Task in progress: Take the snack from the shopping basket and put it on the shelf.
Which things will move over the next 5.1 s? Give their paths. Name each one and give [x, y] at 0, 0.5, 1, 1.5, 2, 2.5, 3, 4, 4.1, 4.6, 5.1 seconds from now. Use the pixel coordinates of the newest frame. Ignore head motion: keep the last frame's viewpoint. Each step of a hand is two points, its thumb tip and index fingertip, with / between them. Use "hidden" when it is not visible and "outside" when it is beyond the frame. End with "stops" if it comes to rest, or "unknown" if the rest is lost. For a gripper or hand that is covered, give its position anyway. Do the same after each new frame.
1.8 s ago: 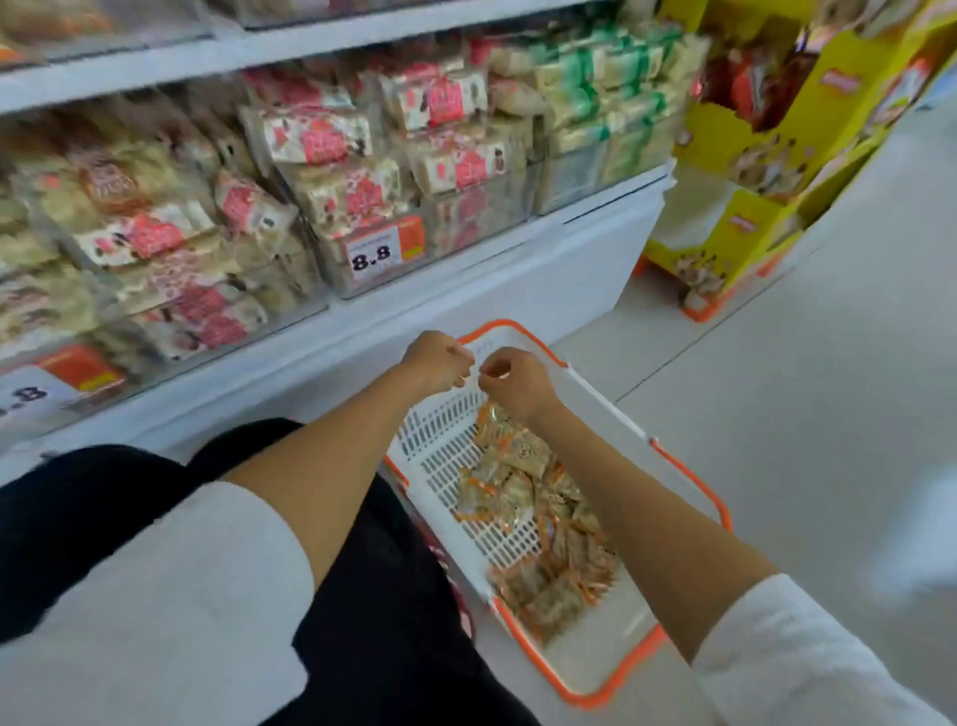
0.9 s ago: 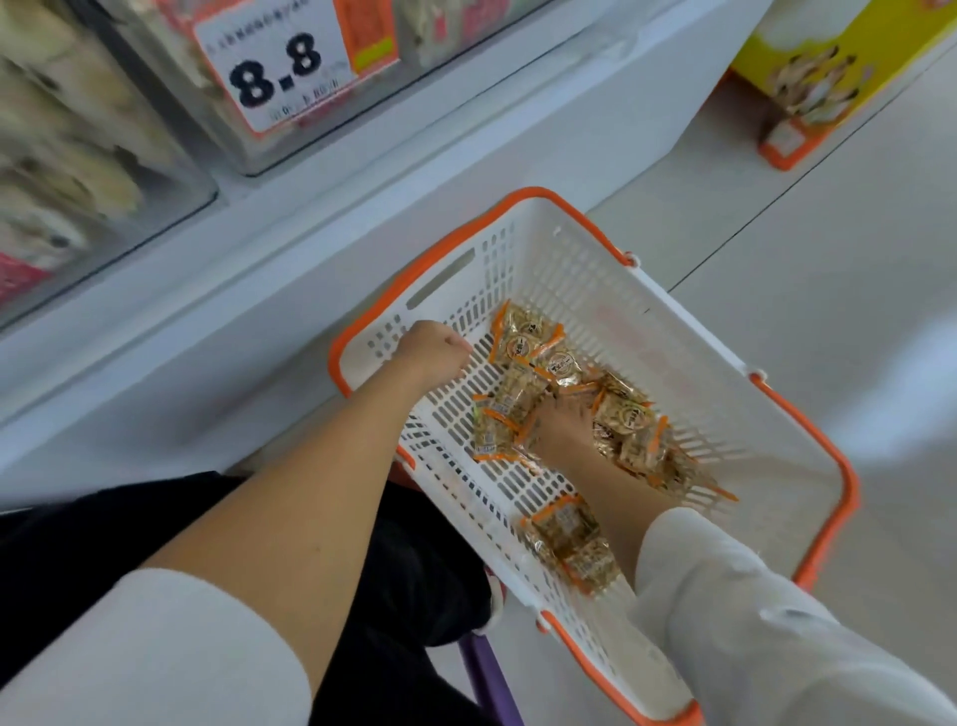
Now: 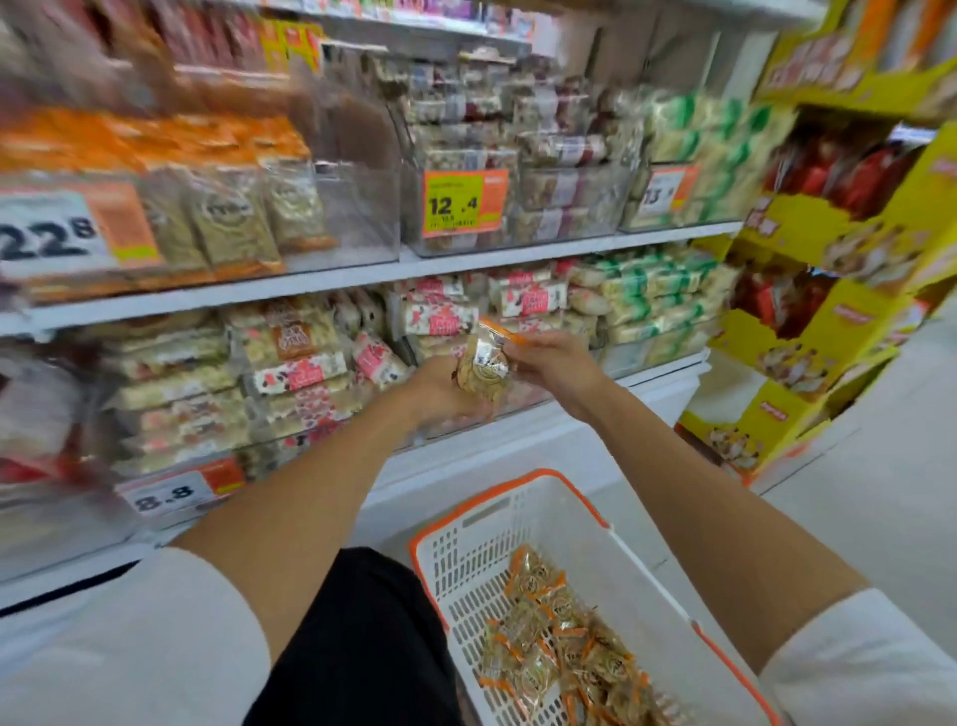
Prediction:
orange-edged snack packet: [484, 364] [354, 124] [292, 140] [294, 199] [297, 211] stops
orange-edged snack packet: [520, 626] [520, 626] [520, 626] [520, 626] [520, 626] [520, 626] [520, 626] [525, 641] [526, 598] [514, 462] [466, 321]
left hand: [485, 415]/[488, 386] [360, 122]/[358, 129] [280, 128]/[263, 142] [278, 161]/[270, 173] [354, 135]/[365, 150] [527, 405]/[518, 414] [523, 564]/[522, 574] [475, 564]/[476, 575] [473, 547]/[475, 558] [492, 466]/[484, 480] [436, 327]/[443, 323]
right hand: [505, 351]/[501, 358] [392, 121]/[390, 111] [327, 139]/[339, 135] [315, 192]/[319, 173] [371, 139]/[373, 143] [534, 404]/[537, 413] [537, 579]/[537, 579] [517, 632]/[521, 624] [532, 598]/[532, 598] [518, 468]/[512, 464] [482, 355]/[478, 357]

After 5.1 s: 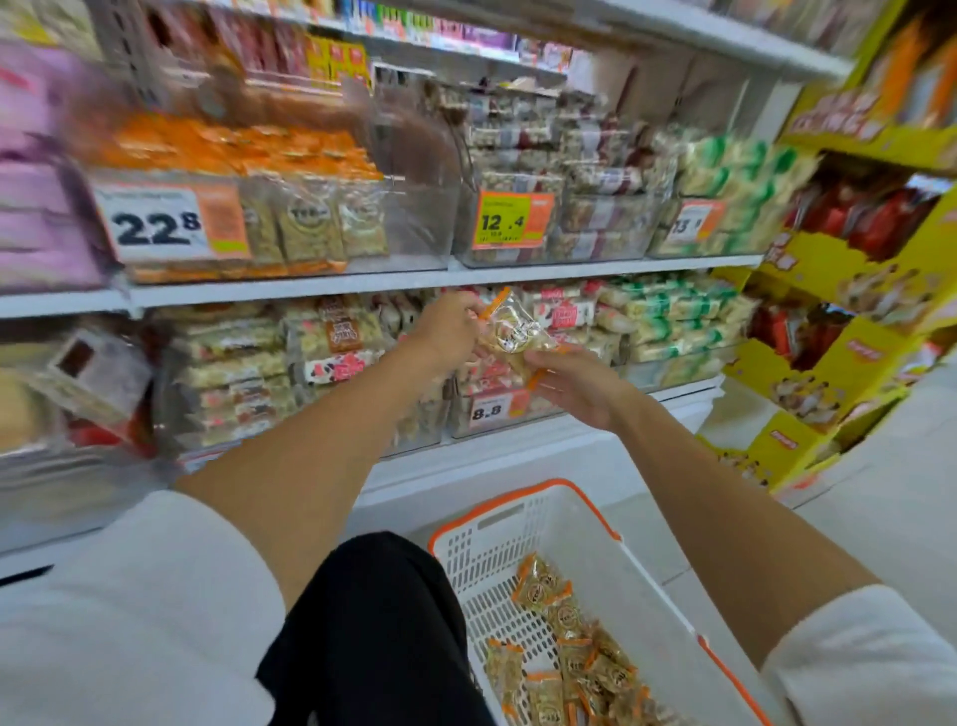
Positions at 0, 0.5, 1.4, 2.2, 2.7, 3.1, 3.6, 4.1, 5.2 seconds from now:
orange-edged snack packet: [510, 328] [416, 161] [368, 216] stops
orange-edged snack packet: [504, 669] [504, 669] [504, 669] [504, 669] [504, 669] [504, 669] [502, 669] [533, 540] [476, 280]
left hand: [481, 332]/[488, 328] [391, 110]/[402, 120] [340, 175]/[345, 179] [487, 366]/[480, 385] [518, 535]/[511, 545] [497, 566]/[502, 571] [488, 564]/[496, 567] [510, 500]/[516, 498] [453, 228]/[459, 234]
right hand: [521, 360]/[516, 363] [424, 174]/[428, 161] [386, 209]/[396, 215] [513, 367]/[518, 373] [554, 552]/[553, 558] [532, 668]/[533, 657] [504, 710]/[490, 682] [544, 543]/[531, 537] [482, 290]/[493, 282]

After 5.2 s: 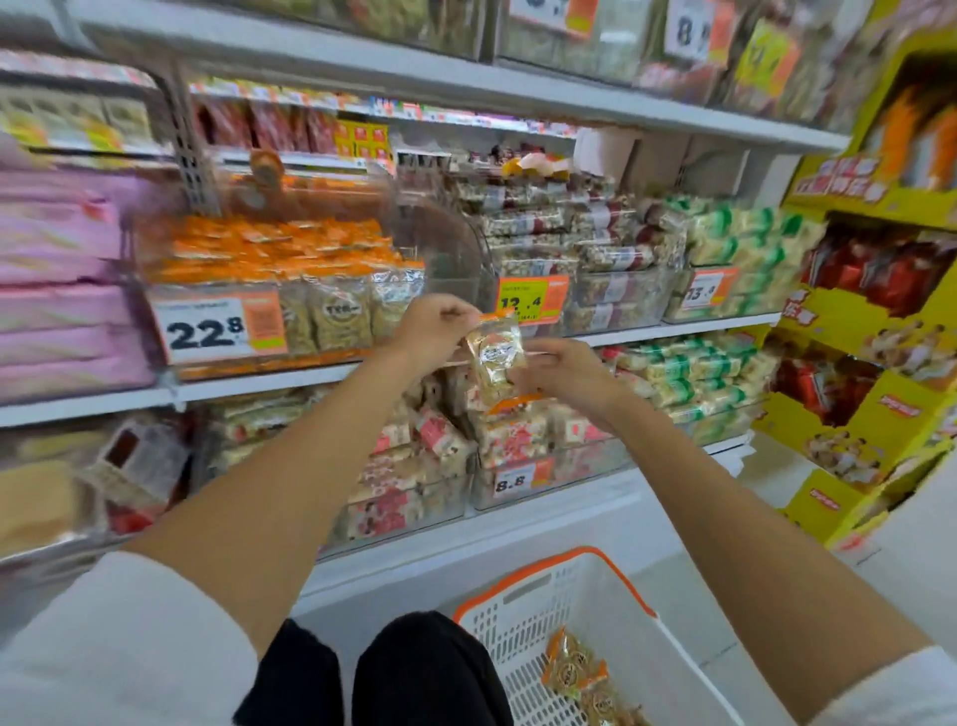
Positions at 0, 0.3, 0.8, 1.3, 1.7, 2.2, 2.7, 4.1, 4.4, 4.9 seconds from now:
orange-edged snack packet: [498, 362] [441, 229] [402, 296] [398, 313] hidden hidden hidden hidden [398, 317] [398, 317]
orange-edged snack packet: [573, 669] [573, 669] [573, 669] [573, 669] [573, 669] [573, 669] [573, 669] [567, 549] [554, 465] [443, 249]
left hand: [475, 315]/[480, 319] [424, 204]/[419, 184] [397, 268]/[394, 253] [386, 275]/[385, 281] [466, 271]/[461, 295] [565, 552]/[562, 564] [549, 633]/[546, 647] [563, 561]/[549, 568] [554, 478]/[539, 478] [438, 249]/[432, 233]
right hand: [504, 374]/[514, 364] [452, 252]/[466, 258] [419, 278]/[430, 279] [416, 279]/[416, 280] [472, 285]/[469, 289] [594, 568]/[591, 565] [592, 685]/[588, 689] [573, 538]/[574, 556] [560, 459]/[558, 454] [442, 252]/[472, 239]

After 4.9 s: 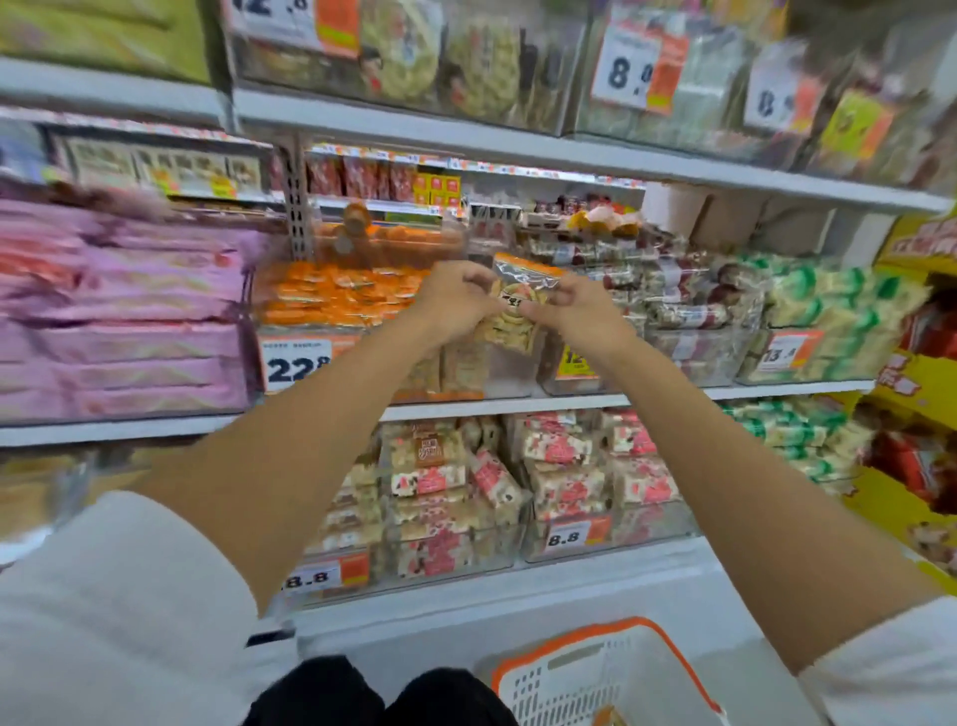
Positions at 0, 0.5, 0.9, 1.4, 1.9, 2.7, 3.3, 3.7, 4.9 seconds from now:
orange-edged snack packet: [516, 304] [472, 329] [469, 356] stops
orange-edged snack packet: outside outside outside outside outside outside outside [593, 723] [544, 385]
left hand: [510, 303]/[505, 288] [475, 310]/[443, 319] [461, 331]/[448, 341] [455, 313]/[436, 329] [557, 394]/[550, 416] [602, 684]/[598, 700] [576, 715]/outside [571, 690]/[576, 706] [514, 376]/[518, 371]
right hand: [514, 306]/[544, 295] [477, 317]/[497, 332] [483, 326]/[497, 340] [485, 325]/[498, 339] [574, 396]/[564, 398] outside outside outside/[590, 717] [541, 382]/[560, 387]

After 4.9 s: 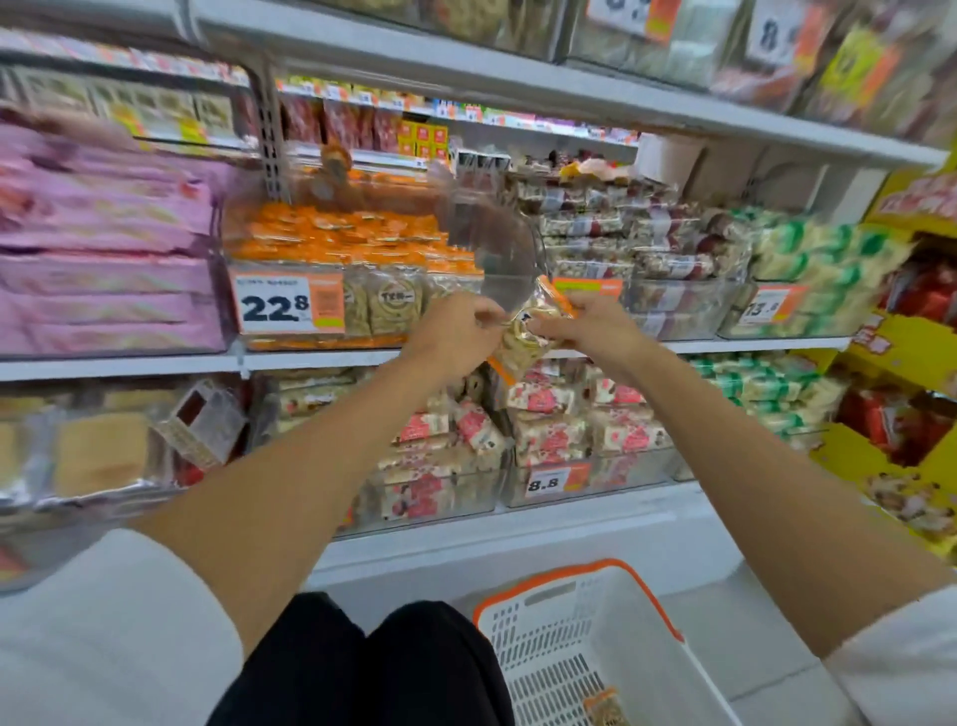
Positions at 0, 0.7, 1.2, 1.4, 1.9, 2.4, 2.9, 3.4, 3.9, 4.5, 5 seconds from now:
orange-edged snack packet: [528, 331] [478, 227] [465, 265] [461, 271] [454, 301] [454, 310] [447, 319] [444, 315] [450, 302] stops
left hand: [498, 321]/[503, 316] [471, 237]/[457, 223] [467, 266]/[452, 261] [476, 250]/[451, 258] [456, 270]/[428, 263] [445, 248]/[425, 263] [443, 260]/[427, 245] [438, 248]/[426, 246] [513, 348]/[505, 371] [583, 625]/[585, 640] [564, 705]/outside
right hand: [525, 327]/[544, 333] [474, 215]/[475, 201] [470, 251]/[475, 255] [478, 252]/[474, 256] [473, 271]/[469, 279] [476, 262]/[482, 275] [448, 205]/[456, 245] [457, 204]/[470, 266] [546, 351]/[547, 361] [615, 645]/[610, 650] outside

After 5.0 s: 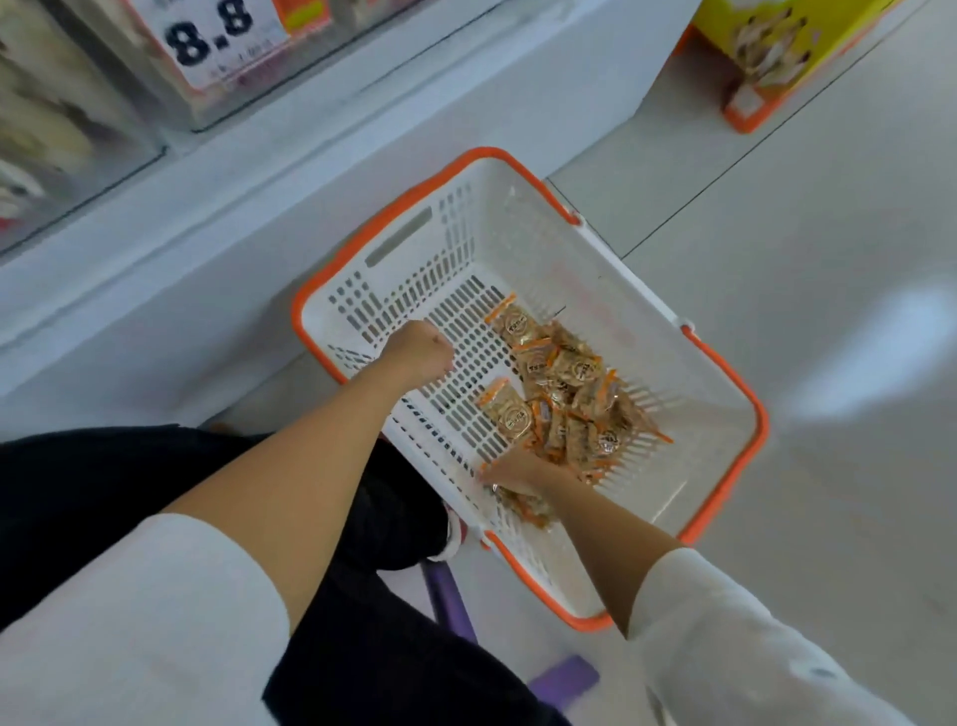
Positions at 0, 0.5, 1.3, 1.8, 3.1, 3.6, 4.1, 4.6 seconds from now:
orange-edged snack packet: [519, 486] [449, 369] hidden hidden hidden hidden hidden hidden
left hand: [444, 355]/[447, 376] [397, 297]/[408, 304] unknown
right hand: [483, 481]/[497, 491] [472, 357]/[469, 364] unknown

